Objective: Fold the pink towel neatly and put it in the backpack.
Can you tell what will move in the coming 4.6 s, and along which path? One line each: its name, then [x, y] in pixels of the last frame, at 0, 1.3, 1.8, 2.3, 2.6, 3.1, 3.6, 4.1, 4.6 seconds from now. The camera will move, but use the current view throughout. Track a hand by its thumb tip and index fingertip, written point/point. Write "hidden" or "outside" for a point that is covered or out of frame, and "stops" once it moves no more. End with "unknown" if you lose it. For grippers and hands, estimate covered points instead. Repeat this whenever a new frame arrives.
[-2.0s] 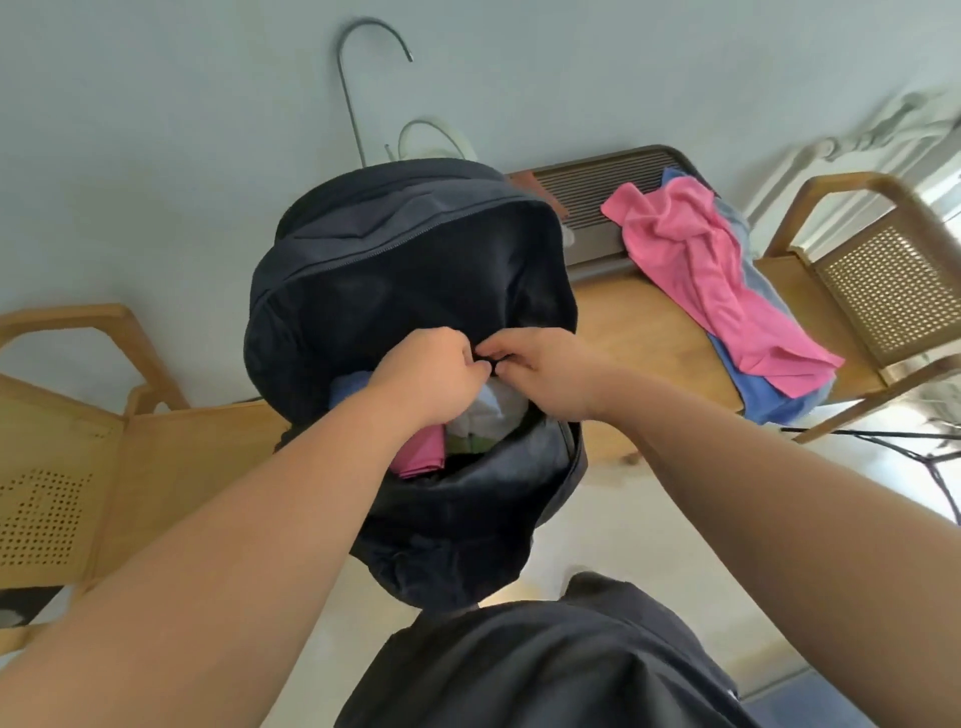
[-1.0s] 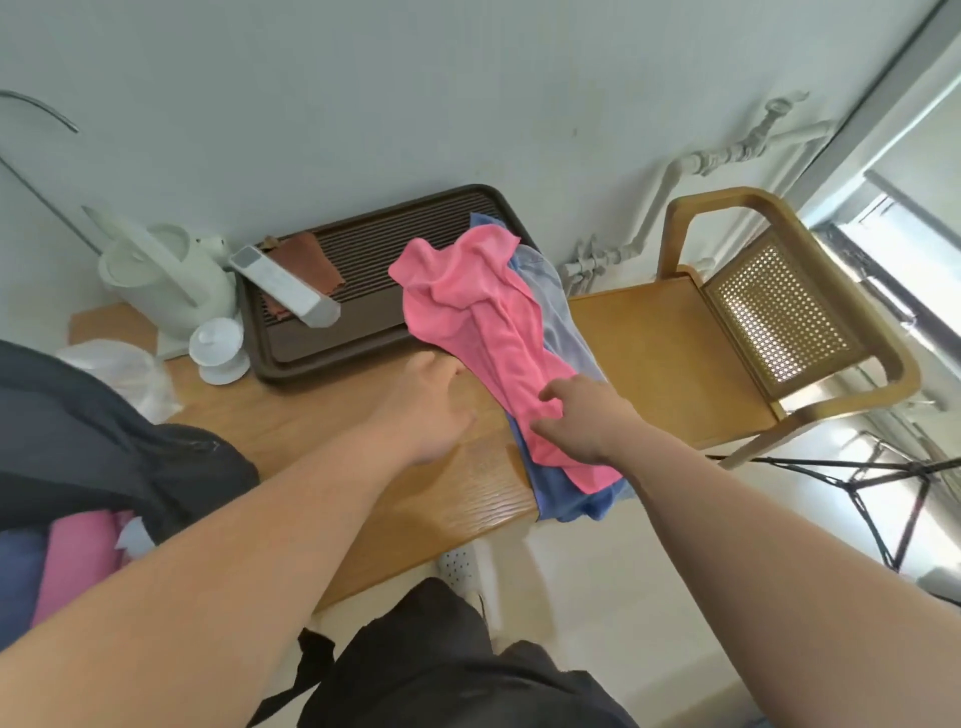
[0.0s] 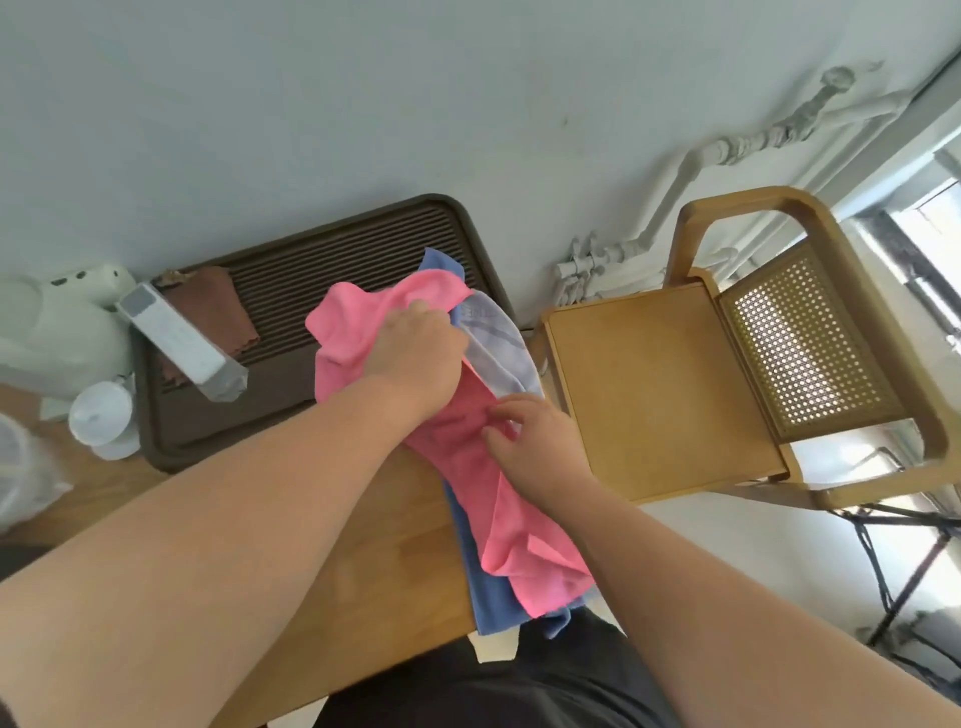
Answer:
pink towel: [458, 432] [410, 682] outside [458, 575] [446, 524] [441, 518] [446, 511] [434, 502] [422, 510]
left hand: [449, 337]/[450, 342] [262, 640]/[272, 677] [213, 648]/[228, 633] [273, 517]/[284, 536] [257, 456]/[262, 477] [403, 507]/[370, 481] [477, 549]/[432, 488] [462, 531]/[424, 488] [264, 585]/[263, 573]
right hand: [491, 428]/[484, 418] [546, 577]/[560, 603] [527, 602]/[570, 608] [528, 449]/[540, 460] [500, 385]/[515, 396] [527, 402]/[545, 388] [527, 401]/[516, 408] [491, 423]/[491, 372] [490, 576]/[447, 476]

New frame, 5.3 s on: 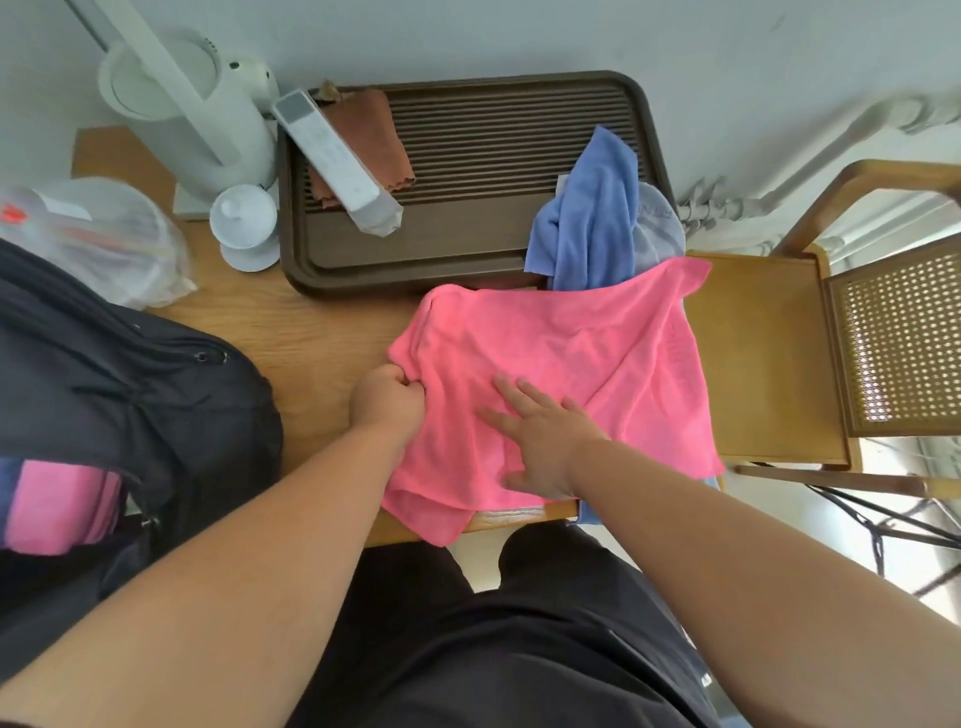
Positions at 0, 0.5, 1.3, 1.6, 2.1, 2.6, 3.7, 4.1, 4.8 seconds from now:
pink towel: [548, 375] [532, 367] [529, 376] [534, 377] [544, 379] [541, 398] [527, 367] [544, 401] [484, 431]
left hand: [411, 386]/[415, 401] [310, 320]/[312, 321] [562, 483]/[561, 453] [537, 473]/[546, 467] [544, 474]/[538, 471] [526, 453]/[510, 464] [359, 446]/[351, 447] [397, 482]/[420, 445] [336, 515]/[334, 499]
right hand: [503, 475]/[478, 402] [504, 459]/[488, 399] [681, 420]/[707, 410] [688, 419]/[707, 414] [708, 418]/[731, 434] [660, 412]/[682, 376] [369, 365]/[377, 355] [471, 329]/[465, 331] [293, 296]/[308, 326]

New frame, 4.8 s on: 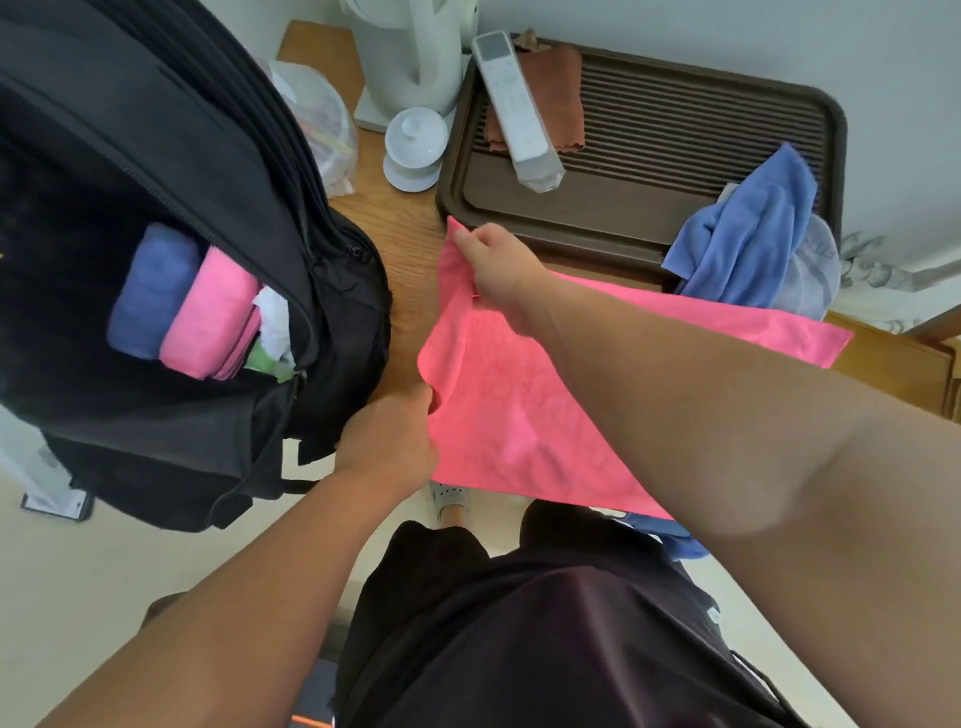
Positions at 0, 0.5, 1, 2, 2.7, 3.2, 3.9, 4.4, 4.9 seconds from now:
pink towel: [578, 402] [610, 402] [683, 402] [674, 370] [538, 371] [544, 376] [564, 372] [556, 372] [559, 380]
left hand: [421, 429]/[424, 415] [518, 455]/[496, 452] [657, 485]/[651, 480] [552, 434]/[536, 441] [427, 395]/[412, 371] [544, 437]/[530, 420] [580, 436]/[570, 421] [580, 467]/[558, 431] [548, 485]/[547, 458]
right hand: [451, 223]/[452, 254] [567, 223]/[562, 254] [712, 265]/[718, 302] [556, 346]/[555, 315] [441, 314]/[445, 267] [659, 332]/[665, 328] [687, 344]/[702, 315] [626, 497]/[628, 436] [596, 397]/[610, 368]

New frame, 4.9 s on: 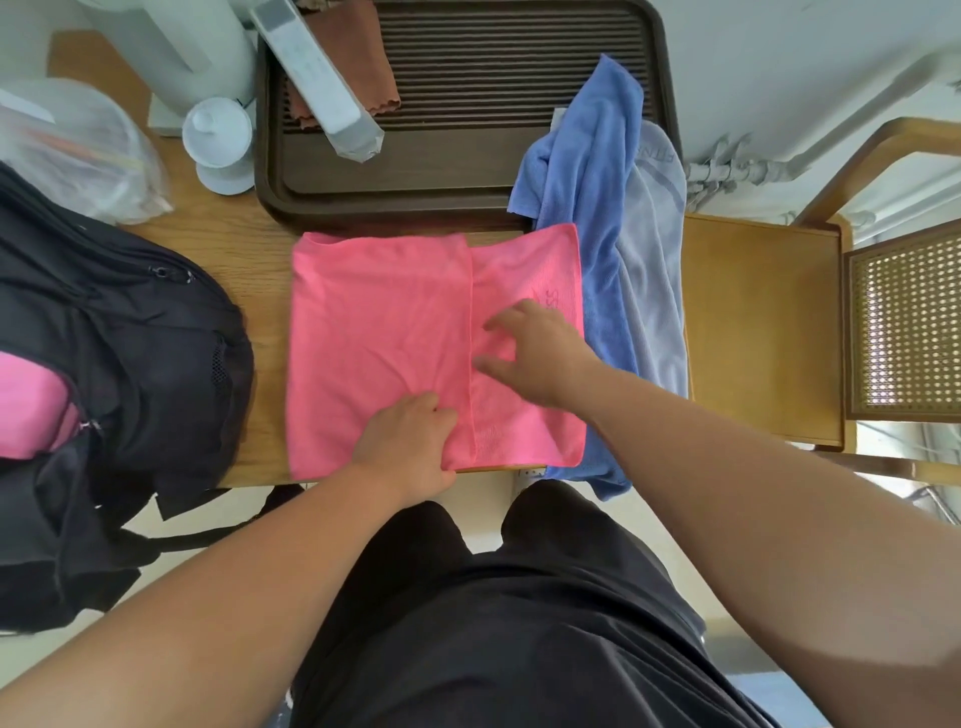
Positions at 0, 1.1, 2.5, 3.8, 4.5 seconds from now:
pink towel: [435, 353] [459, 354] [472, 355] [500, 317] outside
left hand: [455, 463]/[443, 437] [537, 463]/[507, 463] [443, 351]/[432, 325] [355, 279]/[351, 262] [525, 59]/[356, 16]
right hand: [472, 361]/[487, 327] [550, 302]/[540, 295] [551, 277]/[562, 249] [686, 220]/[686, 206] unknown

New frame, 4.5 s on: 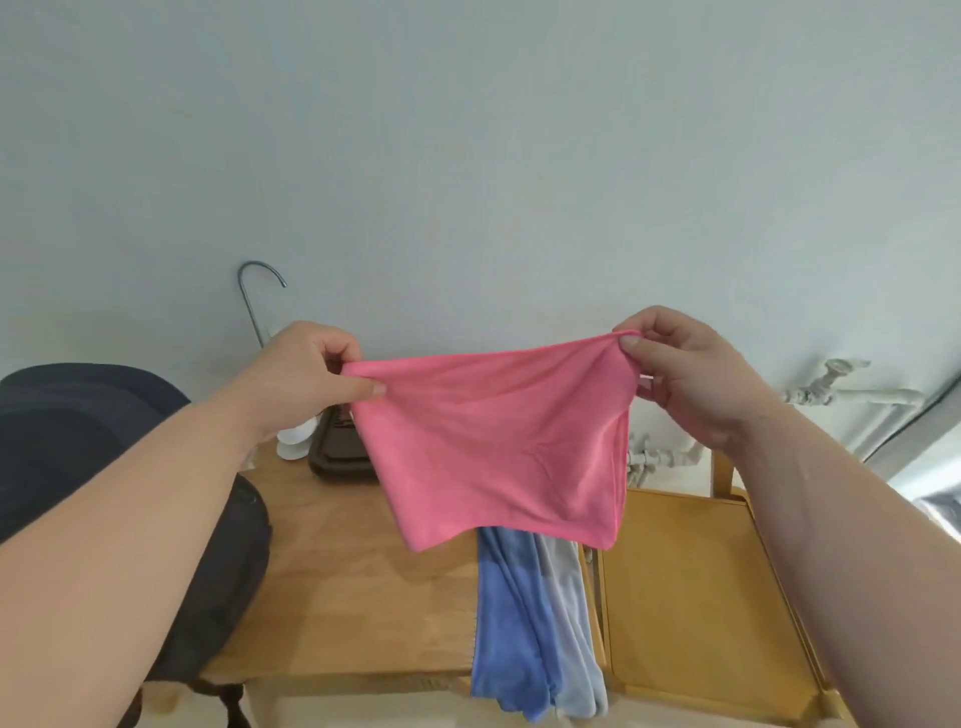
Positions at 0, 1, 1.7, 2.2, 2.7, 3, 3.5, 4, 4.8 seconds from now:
pink towel: [499, 440] [467, 481] [429, 588] [427, 515] [426, 552] [427, 565] [423, 560] [423, 561] [406, 566]
left hand: [384, 397]/[352, 391] [344, 437]/[331, 432] [343, 517]/[350, 516] [366, 456]/[369, 457] [339, 587]/[336, 584] [345, 599]/[333, 596] [400, 556]/[390, 513] [384, 550]/[360, 507] [355, 550]/[351, 542]
right hand: [622, 345]/[615, 343] [610, 409]/[576, 399] [520, 516]/[513, 525] [509, 450]/[499, 456] [502, 603]/[500, 583] [493, 630]/[495, 620] [419, 555]/[449, 516] [418, 567]/[451, 525] [384, 578]/[420, 536]

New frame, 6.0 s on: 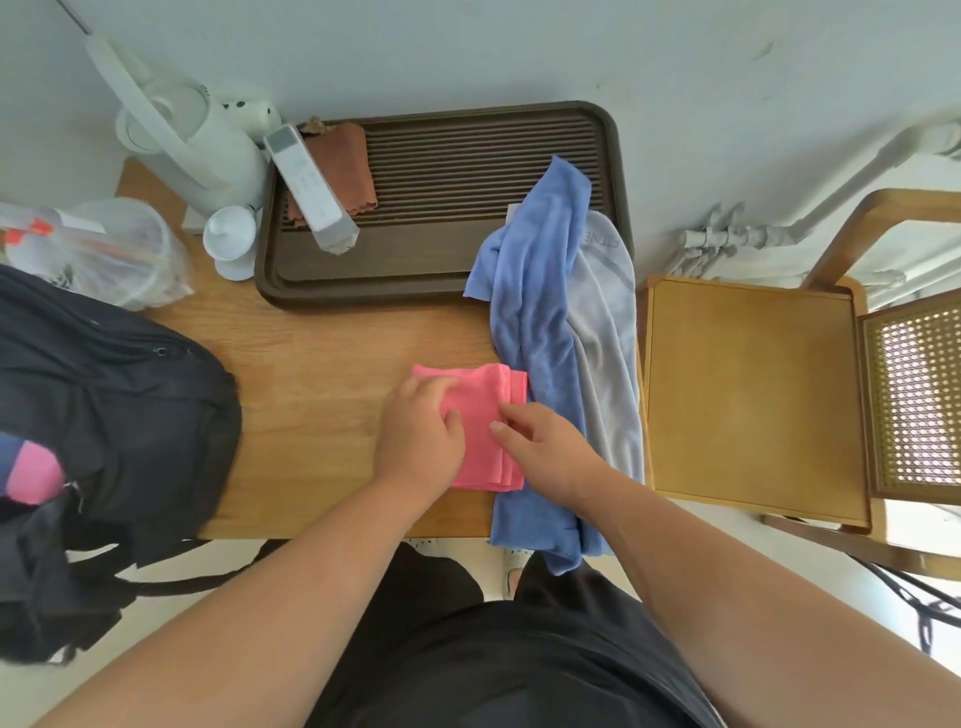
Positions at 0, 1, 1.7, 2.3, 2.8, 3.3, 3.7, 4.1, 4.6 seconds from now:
pink towel: [473, 425] [467, 427] [401, 432] [398, 407] [408, 434] [396, 434] [413, 447] [330, 407] [86, 430]
left hand: [450, 407]/[454, 378] [452, 436]/[417, 438] [386, 449]/[370, 367] [361, 392]/[374, 375] [402, 485]/[376, 413] [386, 437]/[367, 391] [400, 461]/[392, 439] [293, 405]/[271, 375] [55, 458]/[32, 411]
right hand: [494, 424]/[502, 430] [485, 404]/[487, 380] [425, 427]/[425, 361] [435, 391]/[425, 367] [434, 462]/[448, 431] [402, 428]/[413, 375] [423, 458]/[429, 423] [355, 402]/[370, 353] [117, 433]/[105, 332]

